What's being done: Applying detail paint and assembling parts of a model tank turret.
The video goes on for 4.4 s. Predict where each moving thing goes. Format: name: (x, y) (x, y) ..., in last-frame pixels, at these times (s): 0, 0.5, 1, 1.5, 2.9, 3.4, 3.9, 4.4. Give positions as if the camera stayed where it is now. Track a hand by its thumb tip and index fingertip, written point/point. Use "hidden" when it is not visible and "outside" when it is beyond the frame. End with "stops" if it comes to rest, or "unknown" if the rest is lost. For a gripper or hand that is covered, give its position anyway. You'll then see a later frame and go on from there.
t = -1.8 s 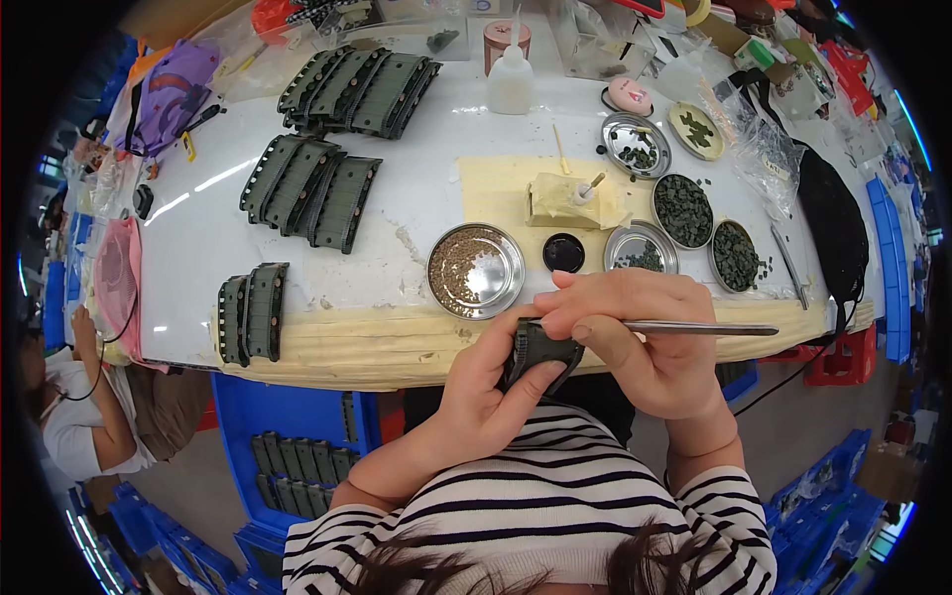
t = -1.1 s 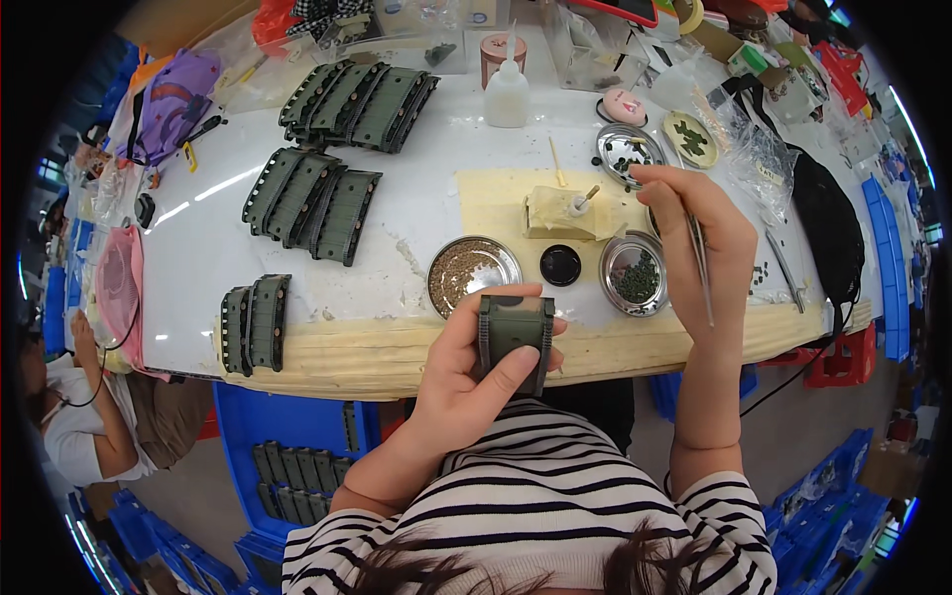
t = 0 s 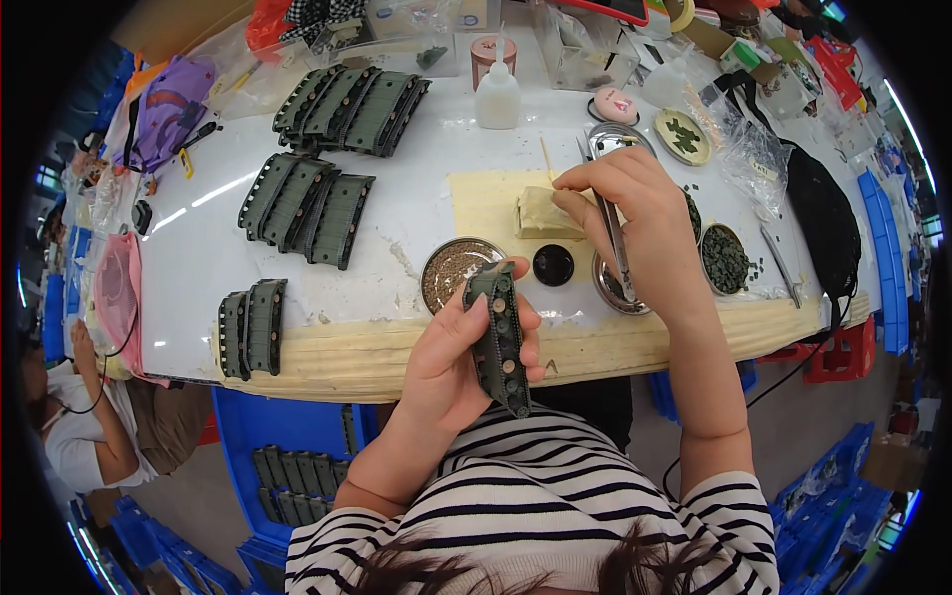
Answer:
green model tank hull: (498, 339) (501, 346) (502, 348) (501, 347) hidden (486, 334) (462, 313) (469, 323)
metal tweezers: (610, 223) (648, 273) (633, 271) (652, 256) (619, 285) (654, 244) (619, 238) (626, 241)
thin glue applicator needle with wooden handle: (565, 193) (569, 253) (554, 255) (577, 229) (553, 282) (592, 194) (573, 200) (572, 201)
right hand: (569, 201)/(578, 186) (577, 244)/(579, 229) (566, 243)/(566, 235) (589, 216)/(589, 210) (550, 267)/(561, 261) (602, 183)/(615, 180) (590, 205)/(592, 190) (586, 199)/(595, 189)

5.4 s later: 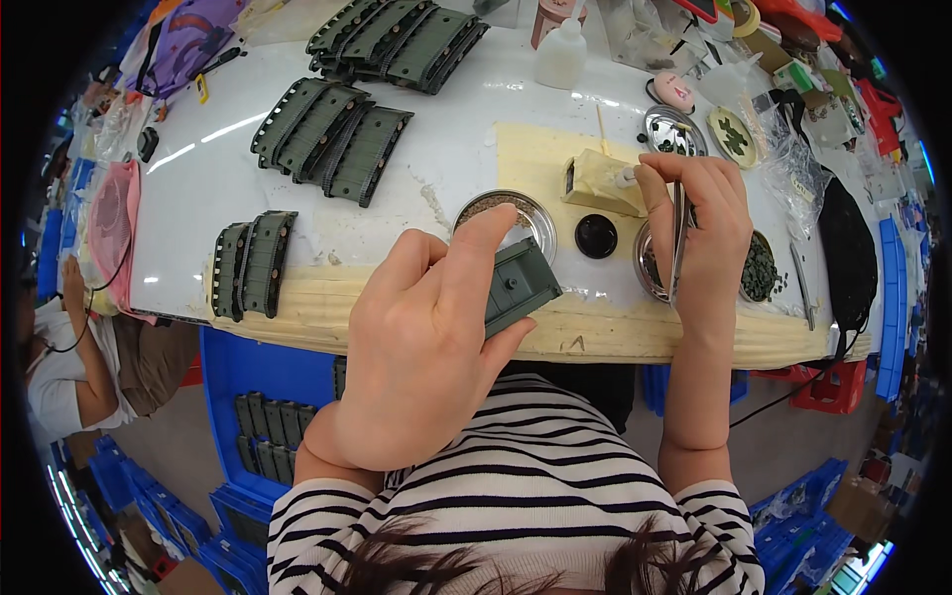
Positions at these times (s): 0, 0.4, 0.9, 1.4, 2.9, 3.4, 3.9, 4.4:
green model tank hull: (512, 289) (510, 288) (506, 288) (411, 264) (272, 264) stops
green model tank hull: (369, 155) (369, 155) (369, 155) (369, 155) (372, 148) (414, 206) (555, 323) (489, 292)
metal tweezers: (678, 228) (683, 228) (685, 229) (693, 231) (727, 251) (738, 307) (648, 385) (725, 288)
left hand: (503, 334)/(506, 227) (503, 334)/(510, 226) (497, 327)/(507, 214) (424, 290)/(386, 229) (383, 188)/(354, 184) (417, 252)/(379, 226) (506, 352)/(523, 237) (451, 282)/(480, 228)
right hand: (644, 177)/(659, 164) (648, 176)/(662, 160) (652, 177)/(663, 160) (660, 173)/(670, 162) (688, 183)/(702, 168) (702, 286)/(700, 286) (549, 393)/(623, 381) (684, 259)/(705, 235)

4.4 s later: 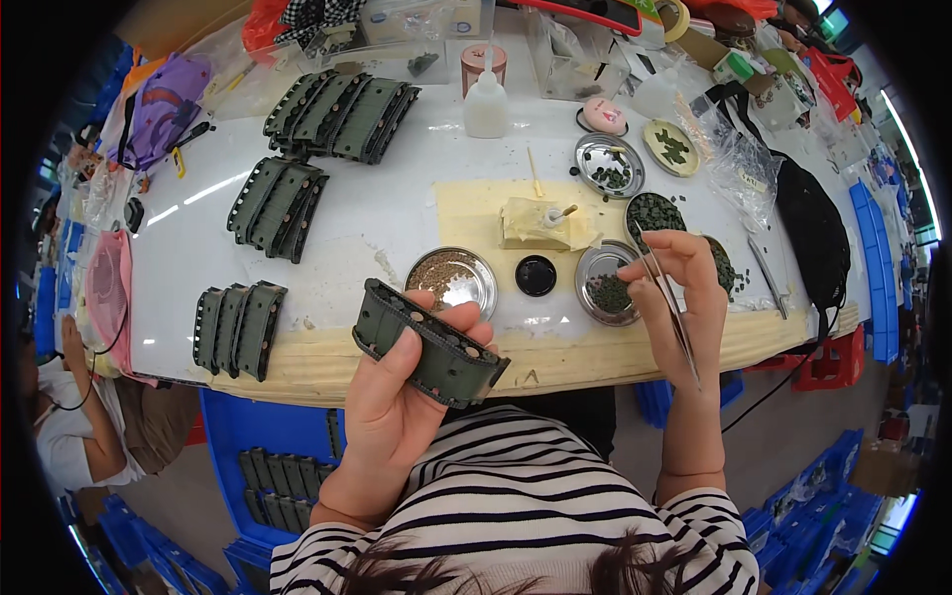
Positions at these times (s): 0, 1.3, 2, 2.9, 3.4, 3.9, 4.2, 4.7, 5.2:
green model tank hull: (430, 344) (485, 345) (515, 339) (493, 317) (485, 316) (491, 319) (437, 310) (424, 321) (430, 313)
metal tweezers: (668, 302) (659, 284) (646, 358) (625, 352) (625, 351) (632, 323) (626, 292) (616, 291) (609, 362)
left hand: (400, 338)/(422, 287) (459, 331)/(484, 349) (507, 317)/(525, 344) (506, 321)/(529, 313) (508, 322)/(523, 310) (496, 320)/(512, 295) (457, 318)/(427, 245) (434, 317)/(413, 264) (431, 300)/(411, 249)
right hand: (621, 282)/(641, 254) (612, 279)/(614, 273) (551, 388)/(548, 335) (577, 344)/(549, 322) (577, 344)/(547, 325) (600, 307)/(558, 311) (580, 276)/(566, 274) (562, 277)/(555, 270) (567, 356)/(534, 330)

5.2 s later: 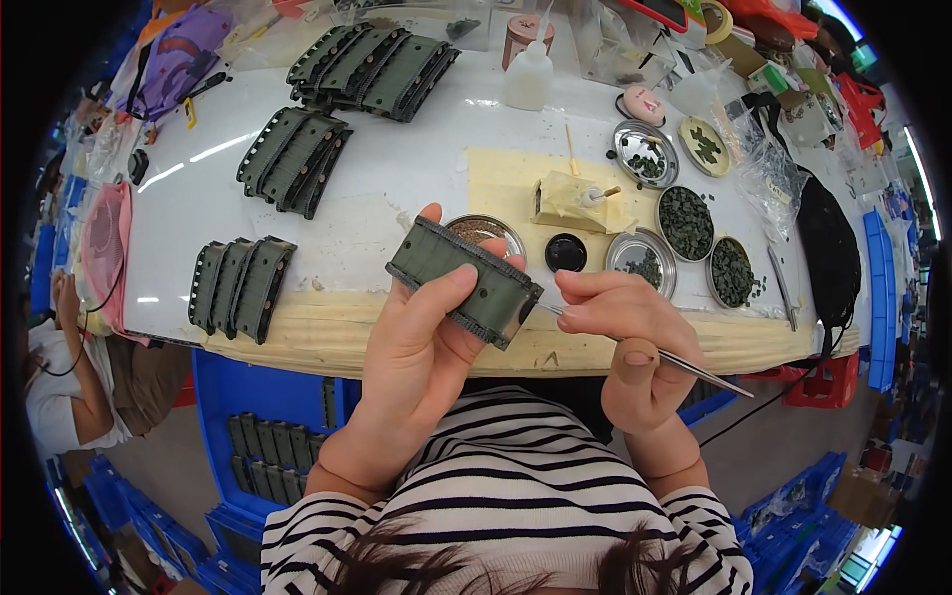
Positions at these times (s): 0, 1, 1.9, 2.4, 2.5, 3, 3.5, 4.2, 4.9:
metal tweezers: (647, 351) (636, 347) (637, 343) (628, 361) (626, 362) (628, 375) (618, 393) stops
right hand: (606, 340)/(573, 310) (601, 335)/(564, 305) (589, 329)/(563, 303) (574, 336)/(556, 313) (574, 336)/(556, 313) (578, 374)/(567, 326) (548, 385)/(558, 337) (544, 398)/(554, 335) (572, 382)/(558, 328)

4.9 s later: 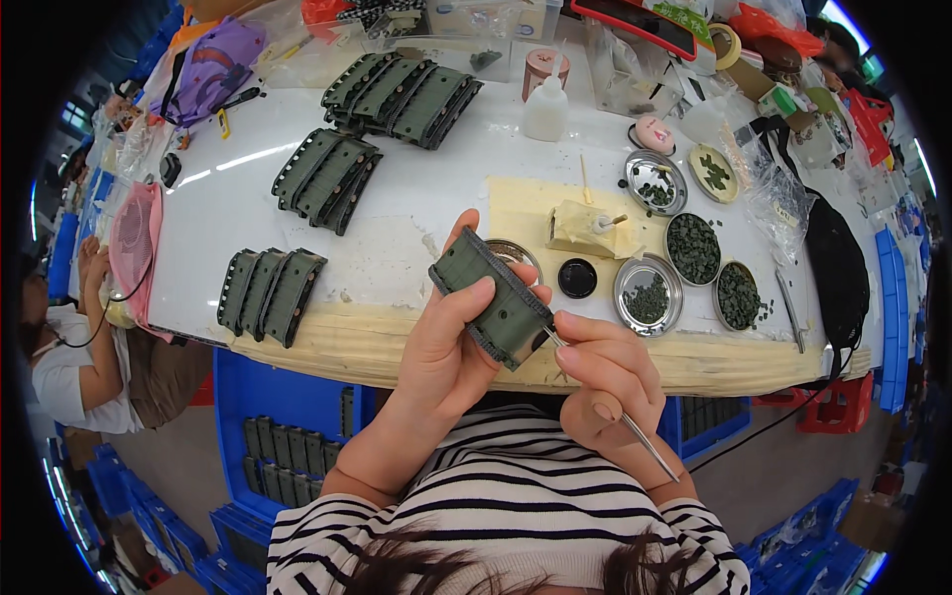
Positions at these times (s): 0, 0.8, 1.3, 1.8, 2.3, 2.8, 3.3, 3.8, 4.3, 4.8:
green model tank hull: (491, 297) (493, 296) (464, 260) (468, 251) (391, 272) (416, 285) (516, 337) (520, 336) (522, 336) (482, 296)
metal tweezers: (614, 405) (619, 401) (644, 423) (633, 400) (568, 311) (597, 317) (609, 353) (626, 337) (621, 356) (662, 290)
left hand: (480, 281)/(477, 219) (475, 282)/(479, 222) (389, 237)/(482, 231) (396, 228)/(471, 234) (380, 264)/(382, 216) (408, 265)/(413, 225) (491, 286)/(525, 314) (497, 286)/(518, 327) (497, 289)/(522, 321) (492, 307)/(482, 230)
right hand: (576, 392)/(564, 343) (577, 392)/(567, 341) (571, 459)/(589, 372) (562, 395)/(573, 338) (517, 311)/(517, 303) (530, 311)/(525, 294) (540, 360)/(534, 317) (570, 333)/(549, 315) (557, 343)/(540, 321) (624, 268)/(607, 275)

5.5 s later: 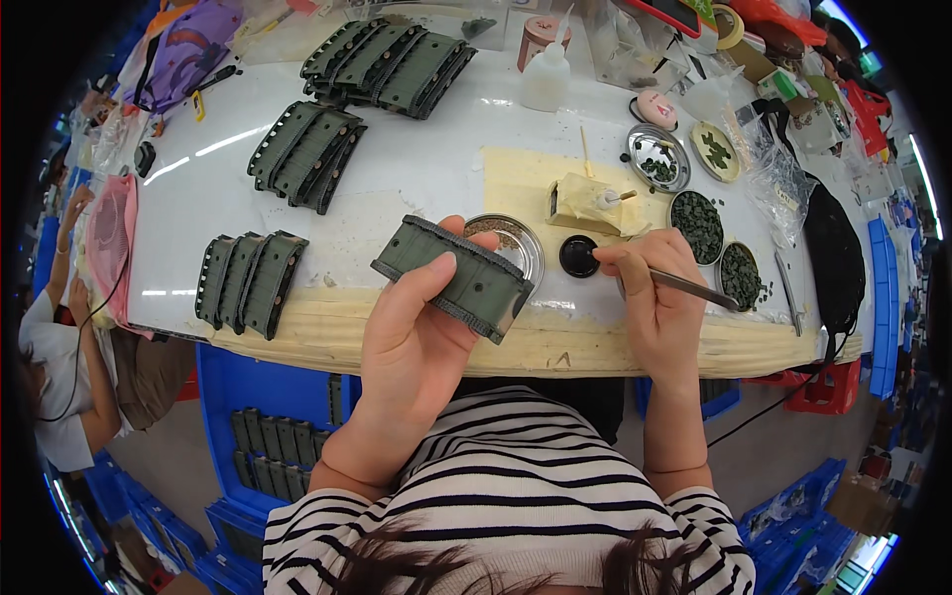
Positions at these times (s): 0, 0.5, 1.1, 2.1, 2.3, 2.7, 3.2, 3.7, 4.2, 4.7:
green model tank hull: (452, 277) (470, 272) (470, 272) (491, 255) (500, 256) (498, 239) (483, 202) (489, 203) (509, 245) (506, 258)
metal tweezers: (665, 278) (653, 344) (644, 348) (634, 425) (607, 423) (624, 432) (623, 442) (624, 433) (630, 397) (626, 401)
left hand: (441, 259)/(454, 221) (463, 258)/(468, 221) (464, 259)/(467, 225) (451, 217)/(501, 181) (469, 221)/(513, 183) (399, 197)/(489, 172) (388, 170)/(479, 206) (395, 170)/(490, 199) (414, 202)/(495, 232) (400, 214)/(473, 225)
right hand: (621, 257)/(610, 260) (583, 333)/(559, 322) (570, 334)/(552, 320) (560, 446)/(560, 368) (533, 423)/(535, 365) (554, 456)/(565, 388) (552, 420)/(560, 388) (549, 433)/(565, 369) (569, 348)/(567, 311) (547, 382)/(565, 316)

